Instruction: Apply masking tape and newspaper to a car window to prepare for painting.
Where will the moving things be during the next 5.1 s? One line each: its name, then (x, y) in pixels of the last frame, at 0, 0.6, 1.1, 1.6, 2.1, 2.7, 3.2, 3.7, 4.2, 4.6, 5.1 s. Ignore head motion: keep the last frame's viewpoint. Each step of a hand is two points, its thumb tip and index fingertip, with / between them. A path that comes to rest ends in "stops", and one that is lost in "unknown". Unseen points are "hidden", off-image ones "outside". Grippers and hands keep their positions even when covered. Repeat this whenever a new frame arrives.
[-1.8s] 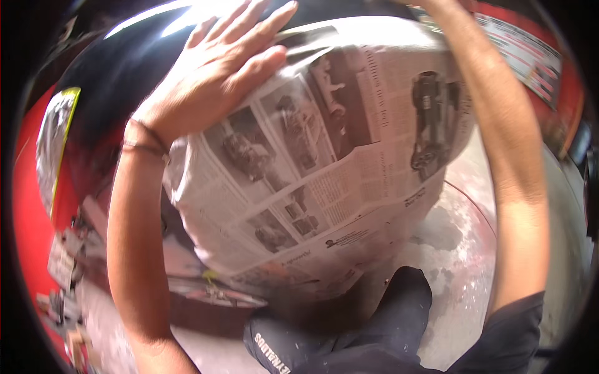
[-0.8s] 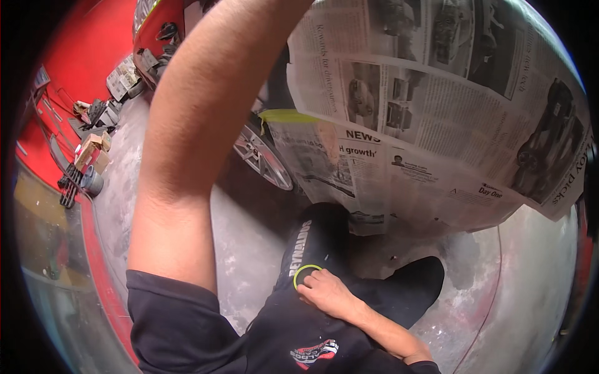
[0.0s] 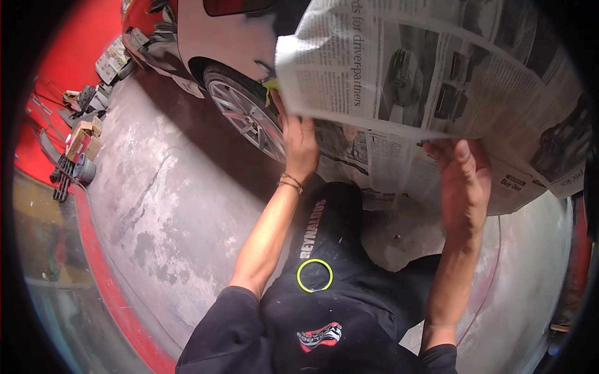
newspaper sheet with car photos: (440, 70) (467, 87) (493, 49) (514, 36) hidden (544, 59) (528, 75) (533, 83) (545, 47) (531, 23) hidden
left hand: (309, 116)/(286, 92) (269, 100)/(266, 86) (263, 51)/(267, 42) unknown
right hand: (463, 144)/(448, 119) (444, 134)/(434, 124) (449, 146)/(448, 154) (562, 215)/(559, 193) unknown

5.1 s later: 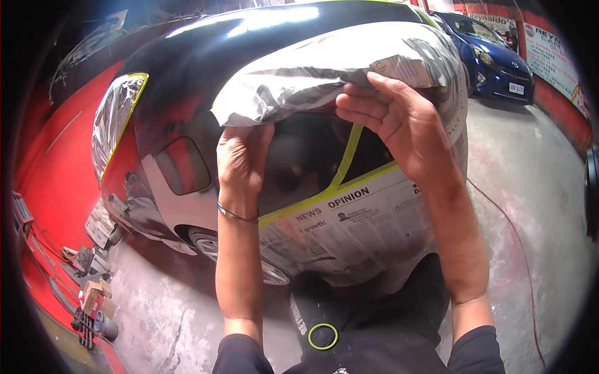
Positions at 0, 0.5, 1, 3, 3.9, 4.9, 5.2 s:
yellow masking tape roll: (323, 337) (323, 337) (323, 337) (323, 337) (323, 337) (320, 331) (328, 321)
newspaper sheet with car photos: (337, 70) (332, 61) (371, 73) (325, 72) (336, 68) hidden hidden
left hand: (245, 122)/(243, 105) (238, 99)/(238, 88) (304, 115)/(273, 81) (235, 108)/(238, 98) (311, 141)/(327, 98) (314, 325)/(318, 316) (328, 314)/(333, 307)
right hand: (387, 77)/(360, 79) (373, 83)/(357, 62) (372, 107)/(371, 113) (369, 102)/(355, 91) (358, 141)/(342, 97) (375, 256)/(367, 234) (344, 322)/(329, 304)

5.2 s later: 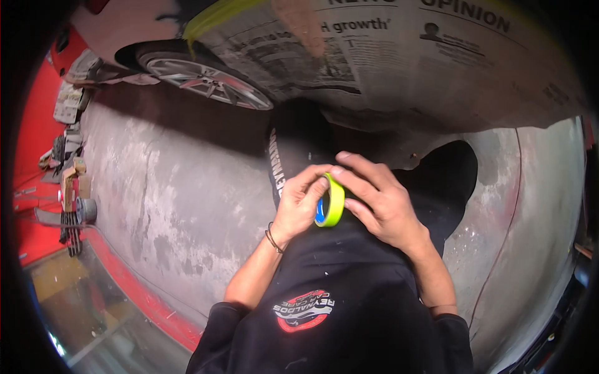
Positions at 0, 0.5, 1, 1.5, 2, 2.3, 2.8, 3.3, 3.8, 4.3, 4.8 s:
yellow masking tape roll: (328, 200) (363, 187) (345, 166) (342, 170) (337, 172) (344, 177) (360, 182) (346, 140) (280, 169) (303, 197) (303, 197)
strip of yellow masking tape: hidden hidden hidden hidden hidden hidden hidden hidden (345, 142) (493, 105) hidden
left hand: (326, 179)/(334, 168) (348, 216)/(351, 201) (345, 197)/(346, 172) (339, 203)/(336, 194) (345, 203)/(345, 199) (355, 205)/(356, 196) (367, 213)/(366, 204) (359, 182)/(359, 164) (279, 165)/(282, 177) (440, 152)/(436, 115) unknown
right hand: (350, 202)/(337, 173) (375, 174)/(367, 152) (354, 196)/(357, 167) (371, 185)/(379, 153) (348, 200)/(362, 176) (356, 198)/(362, 184) (383, 195)/(388, 195) (385, 148)/(383, 140) (477, 173)/(490, 171) unknown

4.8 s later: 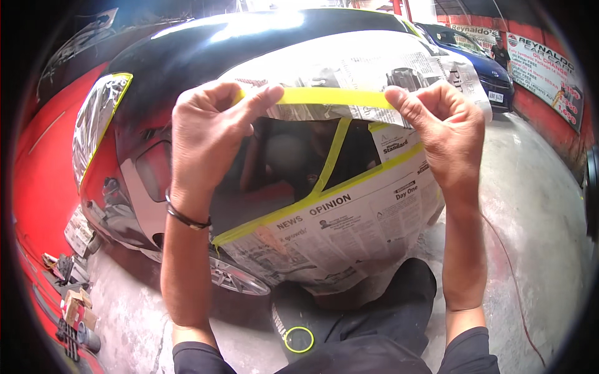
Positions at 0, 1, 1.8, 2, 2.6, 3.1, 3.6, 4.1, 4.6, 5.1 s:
yellow masking tape roll: (299, 339) (299, 339) (299, 339) (299, 339) (304, 338) (278, 311) (267, 289) (214, 225) (239, 226) (262, 278)
strip of yellow masking tape: (329, 96) (331, 115) (330, 114) (303, 119) stops
left hand: (276, 92)/(262, 110) (295, 118)/(271, 119) (268, 117)/(245, 108) (271, 115)/(247, 108) (318, 351)/(313, 342) (271, 318)/(279, 321) (266, 296)/(270, 290) (245, 250)/(219, 222) (263, 253)/(257, 228) (288, 298)/(280, 271)
right hand: (390, 92)/(402, 103) (382, 113)/(409, 95) (402, 121)/(410, 59) (406, 121)/(406, 45) (349, 255)/(346, 233) (213, 116)/(196, 93) (228, 109)/(210, 104) (251, 249)/(224, 216) (269, 251)/(248, 225) (289, 294)/(268, 265)

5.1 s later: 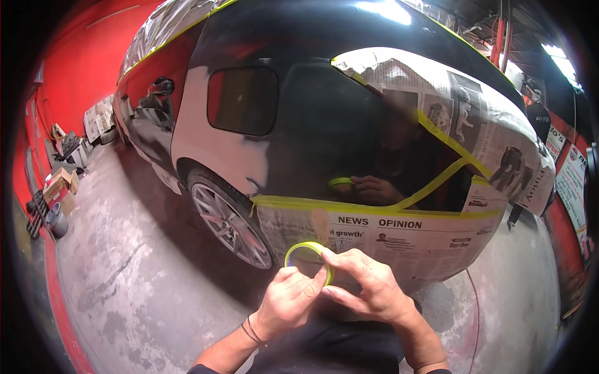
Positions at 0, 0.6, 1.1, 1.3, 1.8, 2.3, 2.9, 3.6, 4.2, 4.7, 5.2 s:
yellow masking tape roll: (308, 265) (299, 297) (282, 262) (293, 279) (190, 114) (300, 40) (291, 42) (290, 48) hidden hidden (287, 74)
strip of yellow masking tape: hidden hidden hidden hidden (362, 208) (397, 75) (364, 74) (363, 79) (364, 78) (381, 92) (376, 87)
left hand: (314, 293)/(330, 265) (297, 324)/(315, 299) (299, 291)/(302, 256) (300, 312)/(315, 275) (189, 107)/(196, 96) (341, 68)/(338, 67) (348, 57)/(339, 62) (348, 72)/(336, 64) (335, 64)/(325, 56) (325, 34)/(331, 35) (336, 87)/(342, 69)
right hand: (325, 292)/(324, 256) (326, 299)/(326, 289) (313, 261)/(311, 250) (329, 251)/(321, 244) (395, 188)/(401, 188) (421, 80)/(434, 94) (370, 67)/(379, 83) (375, 86)/(398, 90) (400, 94)/(405, 77) (366, 68)/(362, 20) (418, 105)/(410, 61)

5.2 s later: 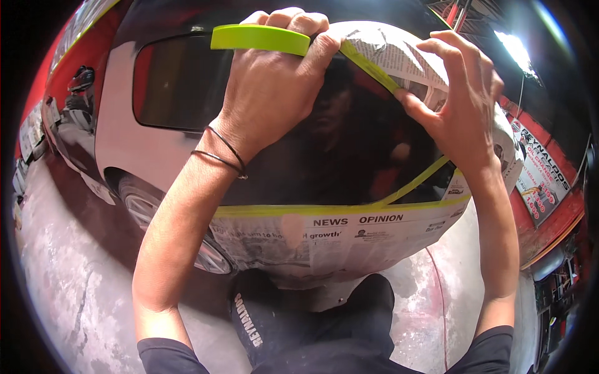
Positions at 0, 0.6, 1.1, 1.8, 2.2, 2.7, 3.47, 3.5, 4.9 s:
yellow masking tape roll: (261, 40) (415, 215) (410, 260) (392, 289) (376, 275) (325, 260) (314, 270) (318, 275) (350, 302)
strip of yellow masking tape: (370, 68) (353, 60) (353, 60) (353, 60) (353, 60) (353, 60) (353, 60) (353, 60) hidden
left hand: (314, 64)/(330, 41) (421, 275)/(432, 274) (243, 0)/(330, 1) (308, 104)/(368, 102) (362, 290)/(368, 282) (322, 287)/(333, 260) (316, 298)/(316, 273) (321, 300)/(325, 278) (346, 326)/(359, 313)
right hand: (411, 94)/(421, 48) (402, 226)/(410, 181) (422, 251)/(406, 252) (400, 278)/(386, 278) (376, 263)/(374, 253) (356, 50)/(360, 48) (327, 291)/(327, 265) (332, 294)/(334, 267) (365, 307)/(375, 302)

